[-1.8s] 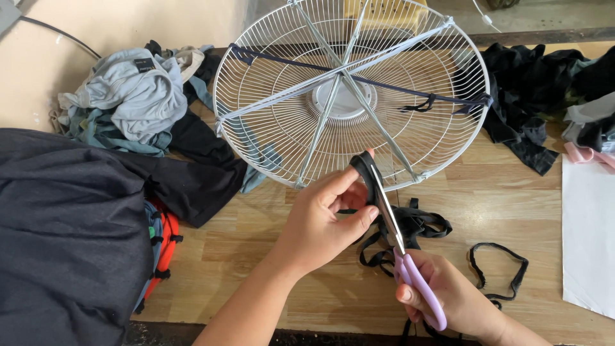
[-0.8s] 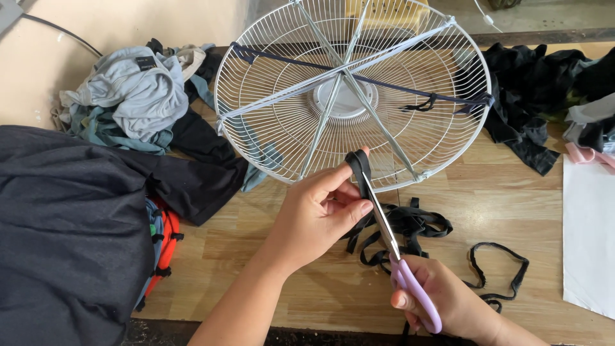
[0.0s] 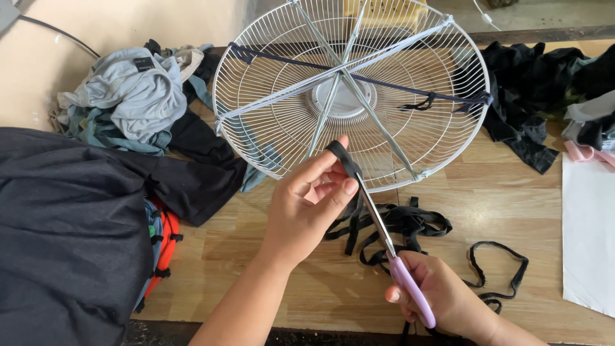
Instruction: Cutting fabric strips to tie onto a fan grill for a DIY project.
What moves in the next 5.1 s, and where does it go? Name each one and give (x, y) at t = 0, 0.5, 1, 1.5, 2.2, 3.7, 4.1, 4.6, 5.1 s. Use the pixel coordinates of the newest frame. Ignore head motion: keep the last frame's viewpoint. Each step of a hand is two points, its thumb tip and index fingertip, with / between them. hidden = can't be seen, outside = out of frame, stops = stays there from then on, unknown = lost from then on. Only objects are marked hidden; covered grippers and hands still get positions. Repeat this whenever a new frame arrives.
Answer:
purple-handled scissors: (392, 254) (386, 253) (386, 250) (394, 262) (399, 264) (396, 260) (393, 250) (400, 267) (400, 272)
long black fabric strip: (357, 188) (346, 186) (345, 185) (349, 188) (358, 193) (362, 192) (351, 190) (358, 197) (355, 195)
left hand: (355, 187)/(345, 140) (350, 180)/(333, 136) (338, 177)/(323, 126) (354, 197)/(329, 126) (359, 201)/(343, 130) (363, 195)/(352, 138) (350, 181)/(339, 133) (359, 202)/(355, 141) (359, 207)/(357, 146)
right hand: (384, 290)/(399, 287) (388, 282)/(395, 283) (389, 282)/(395, 281) (393, 303)/(402, 294) (403, 304)/(395, 292) (393, 303)/(402, 297) (392, 278)/(401, 277) (402, 312)/(396, 294) (419, 317)/(410, 315)

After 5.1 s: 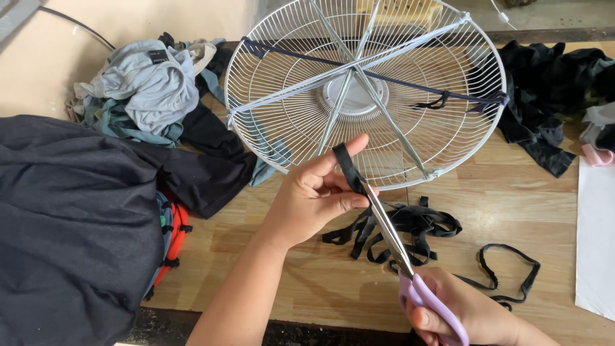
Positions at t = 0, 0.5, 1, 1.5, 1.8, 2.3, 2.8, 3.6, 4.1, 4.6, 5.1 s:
purple-handled scissors: (406, 271) (405, 268) (401, 259) (410, 268) (407, 266) (401, 264) (407, 263) (406, 254) (403, 258) (406, 261) (410, 266)
long black fabric strip: (362, 192) (359, 197) (361, 189) (361, 195) (360, 193) (357, 193) (368, 197) (375, 199) (367, 193) (367, 194) (360, 194)
left hand: (366, 204)/(365, 143) (366, 214)/(366, 141) (358, 189)/(357, 137) (362, 204)/(363, 142) (360, 205)/(363, 145) (359, 191)/(357, 140) (376, 210)/(376, 146) (383, 217)/(383, 147) (361, 187)/(363, 146) (370, 208)/(373, 149) (364, 207)/(358, 132)
right hand: (425, 316)/(415, 314) (431, 314)/(416, 317) (402, 299)/(414, 294) (444, 312)/(422, 314) (432, 310)/(423, 318) (408, 306)/(406, 301) (425, 306)/(416, 307) (409, 294)/(413, 295) (403, 298)/(410, 295) (419, 301)/(416, 305) (452, 305)/(421, 312)

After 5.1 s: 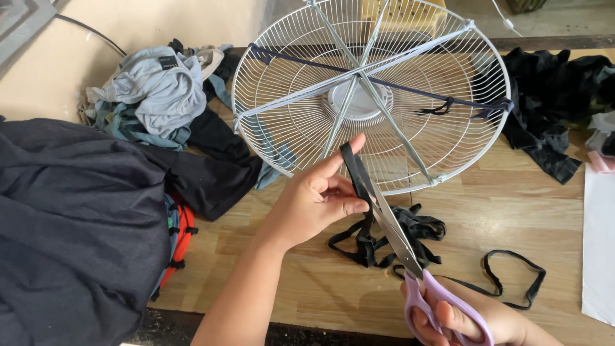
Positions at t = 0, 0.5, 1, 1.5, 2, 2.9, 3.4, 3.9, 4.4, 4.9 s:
purple-handled scissors: (414, 269) (415, 261) (409, 259) (406, 266) (401, 263) (406, 274) (405, 276) (404, 266) (406, 268) (411, 268)
long black fabric strip: (365, 197) (381, 204) (383, 201) (371, 199) (363, 205) (361, 211) (359, 206) (357, 198) (363, 200) (371, 208)
left hand: (369, 210)/(364, 136) (386, 223)/(381, 144) (384, 214)/(383, 142) (376, 207)/(379, 153) (362, 219)/(378, 167) (353, 219)/(360, 164) (349, 206)/(349, 158) (357, 194)/(354, 145) (369, 209)/(375, 158) (379, 223)/(388, 160)
right hand: (456, 309)/(424, 316) (457, 300)/(422, 312) (412, 298)/(399, 288) (410, 310)/(398, 287) (390, 303)/(412, 282) (398, 317)/(414, 297) (417, 325)/(404, 302) (399, 300)/(408, 295) (398, 309)/(407, 295) (416, 314)/(413, 300)

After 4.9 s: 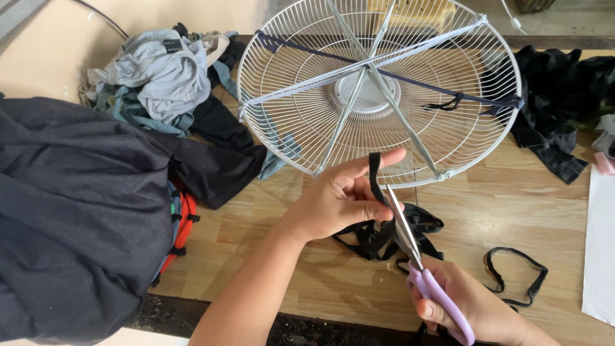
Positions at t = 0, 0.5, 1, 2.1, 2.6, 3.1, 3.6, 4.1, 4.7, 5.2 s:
purple-handled scissors: (418, 265) (417, 266) (419, 262) (419, 240) (416, 244) (417, 247) (417, 247) (417, 250) (418, 261) (421, 262)
long black fabric strip: (382, 204) (379, 201) (383, 196) (384, 182) (380, 177) (375, 180) (374, 181) (370, 183) (373, 194) (378, 200)
left hand: (390, 219)/(401, 156) (386, 215)/(395, 153) (381, 200)/(385, 139) (380, 174)/(365, 129) (363, 159)/(341, 117) (371, 169)/(336, 113) (371, 174)/(337, 107) (366, 184)/(327, 102) (372, 200)/(340, 104) (379, 206)/(344, 109)
right hand: (423, 311)/(418, 298) (429, 311)/(417, 296) (436, 308)/(407, 284) (403, 269)/(429, 267) (410, 278)/(415, 269) (415, 286)/(421, 281) (413, 285)/(425, 282) (415, 288)/(422, 280) (415, 297)/(428, 294) (428, 305)/(428, 295)

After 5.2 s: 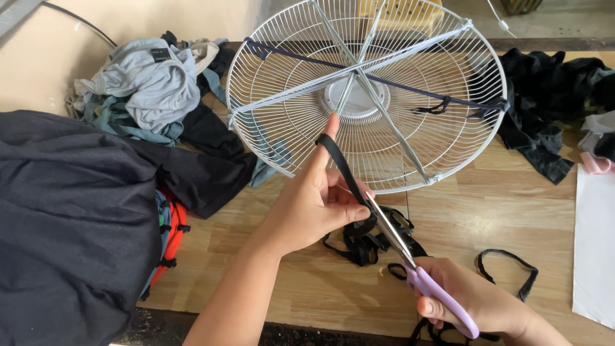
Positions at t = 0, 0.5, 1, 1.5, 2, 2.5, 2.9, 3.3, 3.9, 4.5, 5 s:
purple-handled scissors: (411, 264) (412, 263) (413, 254) (407, 252) (409, 256) (407, 257) (408, 258) (416, 244) (492, 208) (424, 252) (421, 249)
long black fabric strip: (365, 204) (366, 204) (369, 198) (359, 188) (357, 191) (354, 192) (359, 198) (376, 190) (388, 212) (376, 192) (378, 194)
left hand: (366, 210)/(328, 114) (371, 217)/(331, 120) (362, 202)/(348, 135) (353, 175)/(343, 131) (360, 195)/(347, 125) (362, 199)/(340, 122) (366, 212)/(350, 129) (364, 194)/(365, 187) (376, 204)/(382, 211) (361, 181)/(373, 182) (356, 171)/(377, 157)
right hand: (418, 307)/(419, 297) (411, 301)/(424, 295) (410, 292)/(419, 287) (403, 288)/(416, 284) (404, 291)/(416, 285) (403, 293)/(418, 292) (407, 294)/(420, 291) (414, 281)/(419, 278) (479, 250)/(473, 252) (420, 289)/(434, 287) (415, 286)/(427, 283)

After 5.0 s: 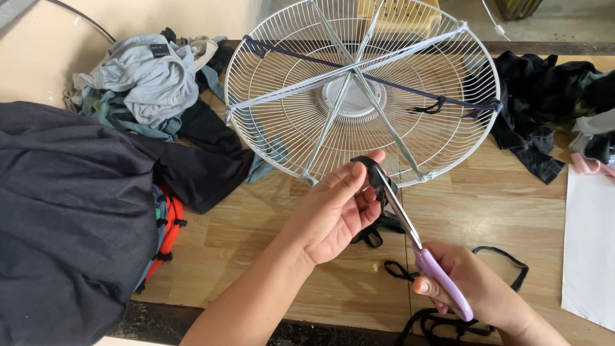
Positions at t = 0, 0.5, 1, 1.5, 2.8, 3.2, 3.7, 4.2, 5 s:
long black fabric strip: (379, 190) (369, 189) (366, 184) (366, 186) (373, 186) (370, 184) (374, 183) (377, 185) (375, 189)
left hand: (358, 167)/(379, 154) (353, 164)/(352, 166) (358, 175)/(348, 129) (361, 178)/(346, 123) (371, 186)/(358, 127) (366, 183)/(353, 129) (372, 183)/(357, 126) (374, 184)/(357, 125) (376, 191)/(361, 135)
right hand: (413, 283)/(424, 280) (408, 284)/(421, 281) (403, 284)/(416, 280) (403, 286)/(419, 284) (424, 291)/(415, 283) (415, 289)/(417, 284) (423, 291)/(409, 281) (419, 292)/(410, 283) (411, 288)/(410, 282)

